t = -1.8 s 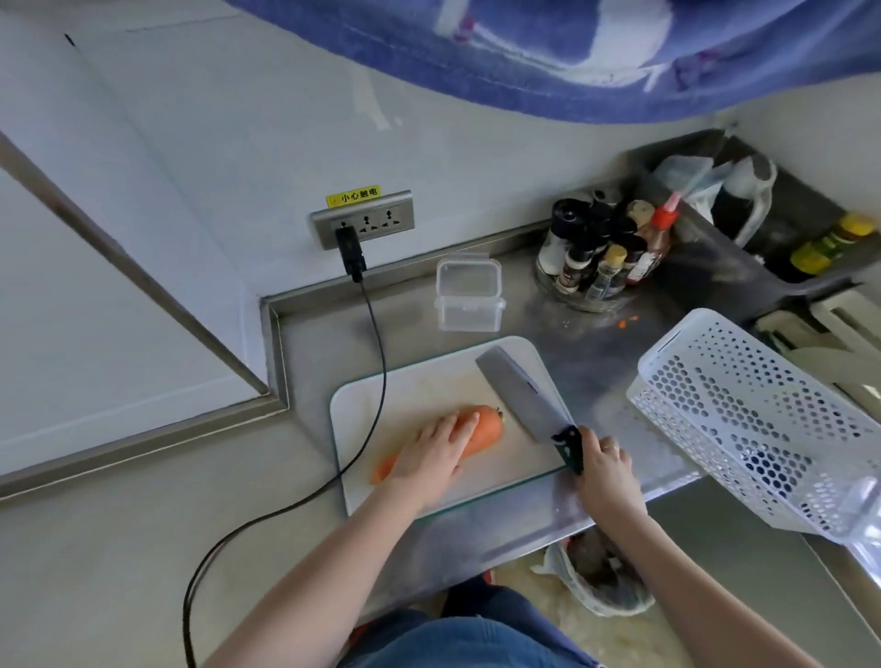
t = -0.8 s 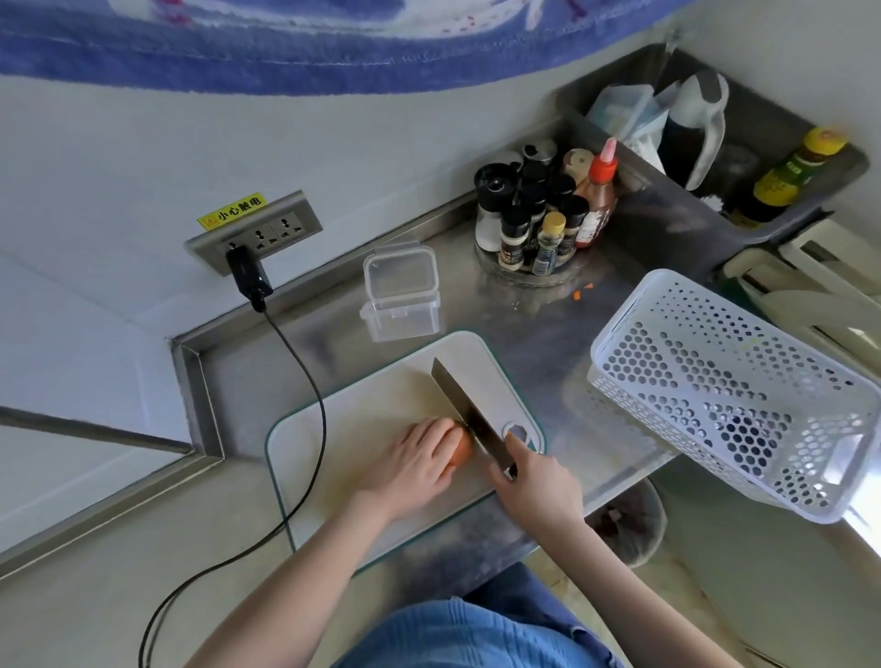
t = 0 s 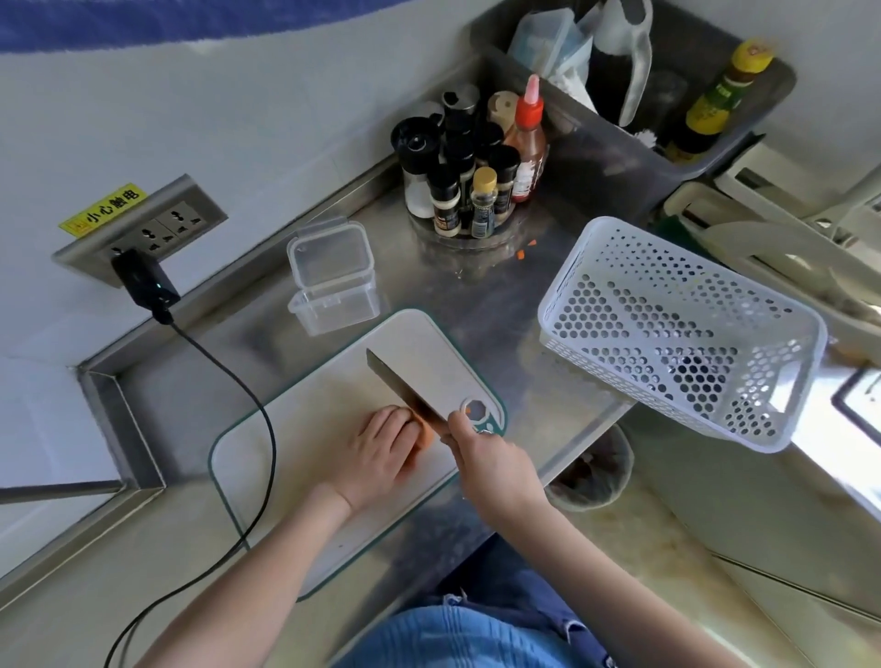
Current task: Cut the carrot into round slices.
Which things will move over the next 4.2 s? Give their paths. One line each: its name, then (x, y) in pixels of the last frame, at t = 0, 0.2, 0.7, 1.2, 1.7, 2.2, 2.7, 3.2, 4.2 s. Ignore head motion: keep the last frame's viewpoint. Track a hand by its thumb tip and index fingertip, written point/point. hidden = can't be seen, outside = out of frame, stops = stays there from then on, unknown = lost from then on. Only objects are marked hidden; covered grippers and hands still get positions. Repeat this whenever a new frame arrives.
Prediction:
kitchen knife with black handle: (412, 398) (407, 399) (394, 394) (408, 391) (420, 397) (478, 362) (441, 402) (404, 399) (394, 406)
large orange carrot: (407, 441) (409, 445) (402, 441) (402, 443) (390, 447) (394, 445) (386, 448) (388, 445) (401, 443)
carrot stem end piece: hidden hidden (422, 407) (433, 405) (452, 384) (508, 354) stops
left hand: (414, 436)/(414, 418) (411, 440)/(411, 421) (415, 444)/(413, 414) (413, 446)/(410, 421) (406, 467)/(386, 423) (407, 471)/(384, 425) (403, 477)/(374, 427) (394, 455)/(388, 429) (403, 437)/(401, 418)
right hand: (450, 435)/(456, 433) (460, 450)/(452, 435) (457, 445)/(436, 419) (472, 447)/(453, 413) (470, 447)/(460, 420) (500, 402)/(505, 401) (464, 434)/(467, 418) (437, 437)/(446, 436) (452, 454)/(447, 444)

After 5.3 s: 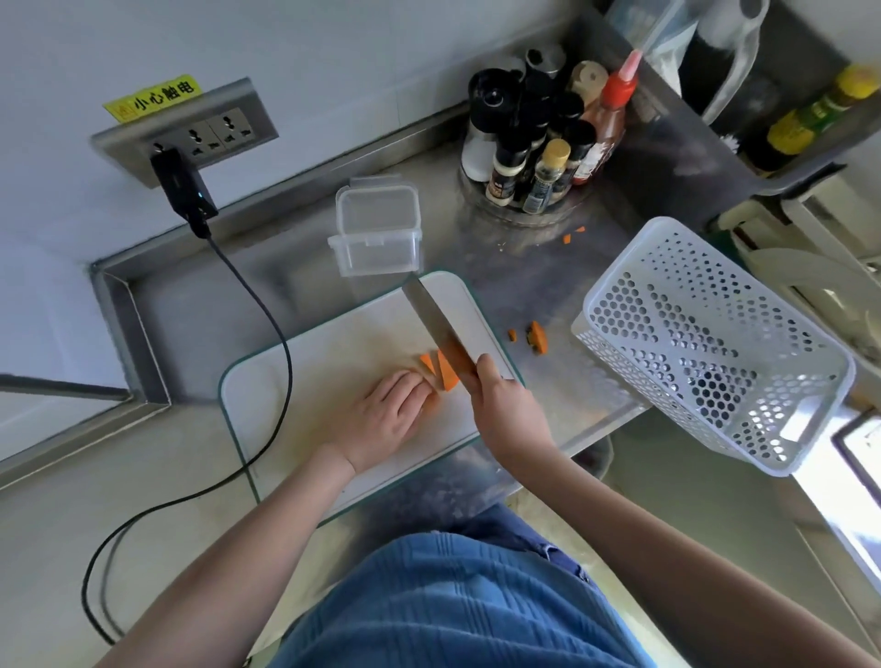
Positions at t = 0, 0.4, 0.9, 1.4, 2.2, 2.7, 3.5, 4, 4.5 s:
kitchen knife with black handle: (443, 335) (442, 348) (420, 354) (401, 360) (394, 360) (400, 364) (431, 363) (404, 362) (393, 363)
large orange carrot: (418, 399) (416, 402) (404, 400) (405, 405) (402, 412) (404, 408) (406, 401) (400, 405) (401, 411)
left hand: (422, 401)/(425, 380) (411, 425)/(422, 387) (402, 403)/(411, 386) (407, 412)/(408, 385) (406, 403)/(408, 381) (404, 405)/(408, 382) (404, 420)/(408, 388) (403, 405)/(403, 390) (403, 411)/(401, 389)
right hand: (465, 372)/(482, 383) (470, 388)/(478, 397) (445, 394)/(457, 387) (430, 402)/(444, 387) (444, 406)/(434, 381) (459, 414)/(439, 380) (440, 394)/(463, 399) (431, 399)/(445, 393) (425, 409)/(437, 396)

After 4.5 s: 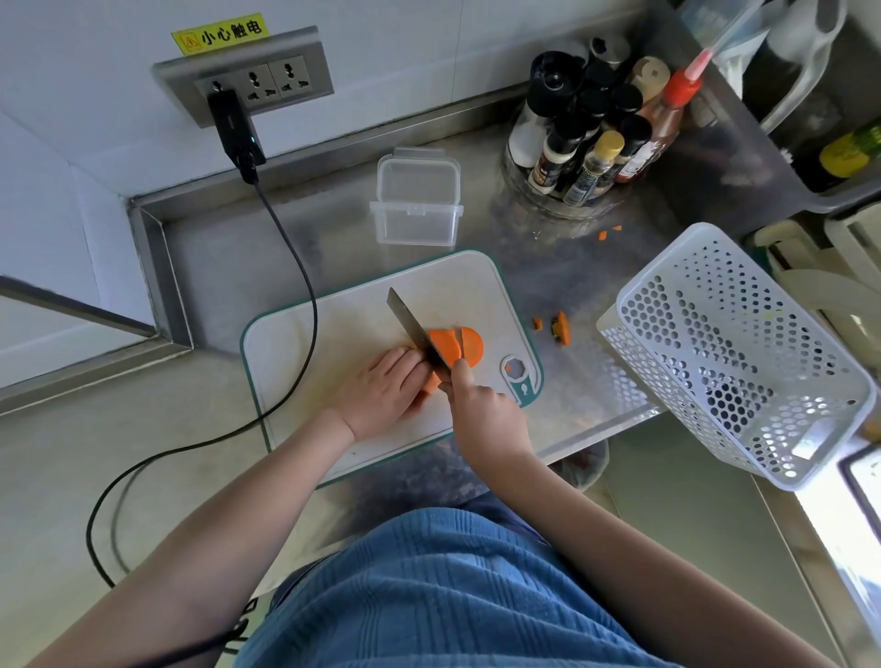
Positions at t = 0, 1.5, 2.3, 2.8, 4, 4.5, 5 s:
kitchen knife with black handle: (420, 335) (420, 344) (440, 330) (417, 336) (401, 334) (406, 335) (399, 336)
large orange carrot: (421, 383) (418, 381) (413, 380) (417, 382) (404, 373) (407, 380) (407, 387)
left hand: (422, 384)/(423, 361) (409, 385)/(421, 362) (409, 386)/(415, 366) (414, 378)/(412, 364) (401, 368)/(415, 358) (411, 377)/(409, 368) (408, 378)/(407, 365)
right hand: (446, 383)/(459, 373) (473, 404)/(459, 368) (460, 378)/(475, 383) (441, 380)/(454, 362) (444, 395)/(435, 361) (458, 398)/(445, 361) (442, 403)/(436, 381)

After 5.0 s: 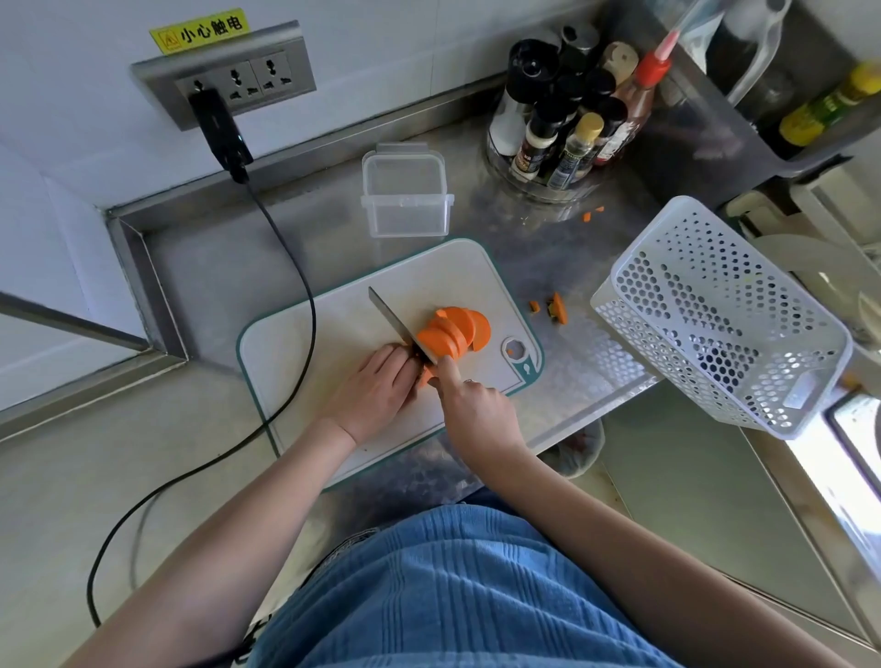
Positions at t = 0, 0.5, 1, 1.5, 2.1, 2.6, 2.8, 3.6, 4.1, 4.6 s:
kitchen knife with black handle: (402, 328) (401, 331) (398, 330) (395, 330) (420, 332) (396, 336) (397, 335) (389, 336) (384, 331) (417, 346)
left hand: (417, 368)/(413, 356) (417, 367)/(413, 356) (406, 363)/(414, 356) (401, 362)/(412, 356) (408, 379)/(411, 366) (409, 372)/(408, 365) (407, 374)/(406, 366) (402, 366)/(405, 365) (395, 364)/(405, 360) (402, 371)/(408, 362)
right hand: (450, 391)/(444, 369) (462, 397)/(442, 369) (451, 394)/(434, 360) (450, 388)/(431, 348) (443, 371)/(454, 366) (437, 383)/(441, 364) (446, 395)/(438, 366) (444, 394)/(428, 358) (440, 385)/(423, 358) (455, 390)/(450, 360)

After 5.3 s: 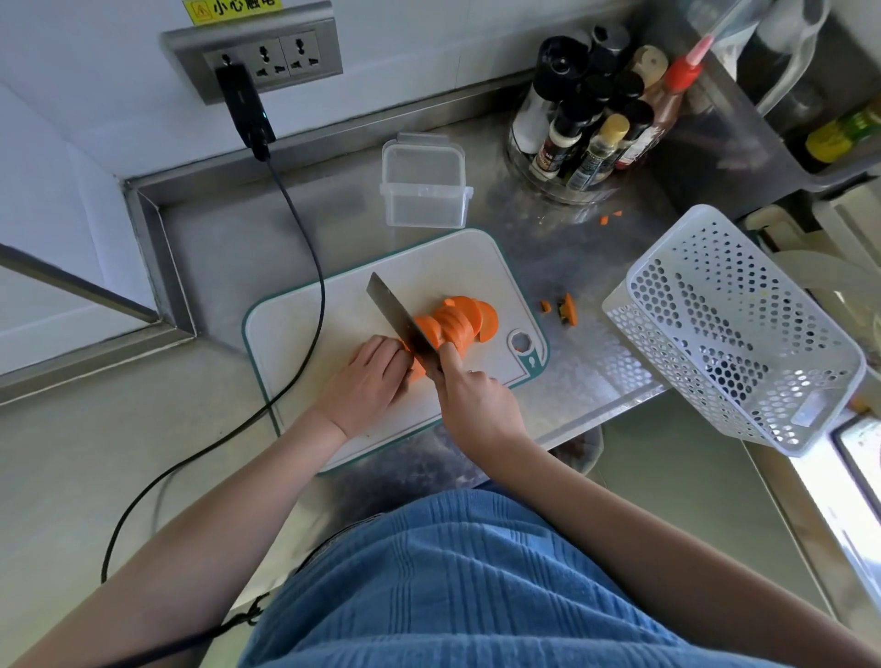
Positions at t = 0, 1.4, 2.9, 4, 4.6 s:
left hand: (405, 364)/(404, 356) (398, 363)/(405, 352) (399, 371)/(400, 357) (402, 372)/(396, 362) (389, 378)/(392, 363)
right hand: (435, 368)/(444, 354) (453, 383)/(433, 342) (420, 378)/(433, 368) (448, 374)/(446, 348) (430, 370)/(438, 342)

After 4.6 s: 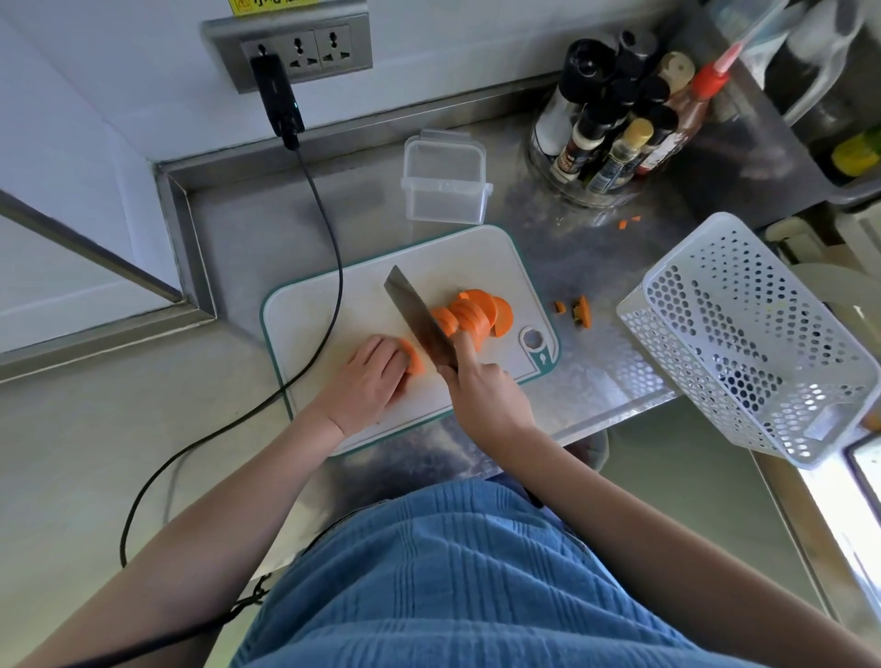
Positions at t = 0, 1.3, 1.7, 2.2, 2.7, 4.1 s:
kitchen knife with black handle: (423, 320) (395, 322) (427, 322) (433, 316) (415, 321) (415, 326)
right hand: (443, 362)/(452, 335) (440, 381)/(426, 345) (453, 368)/(454, 346) (460, 366)/(462, 355) (448, 376)/(447, 358) (465, 382)/(450, 346)

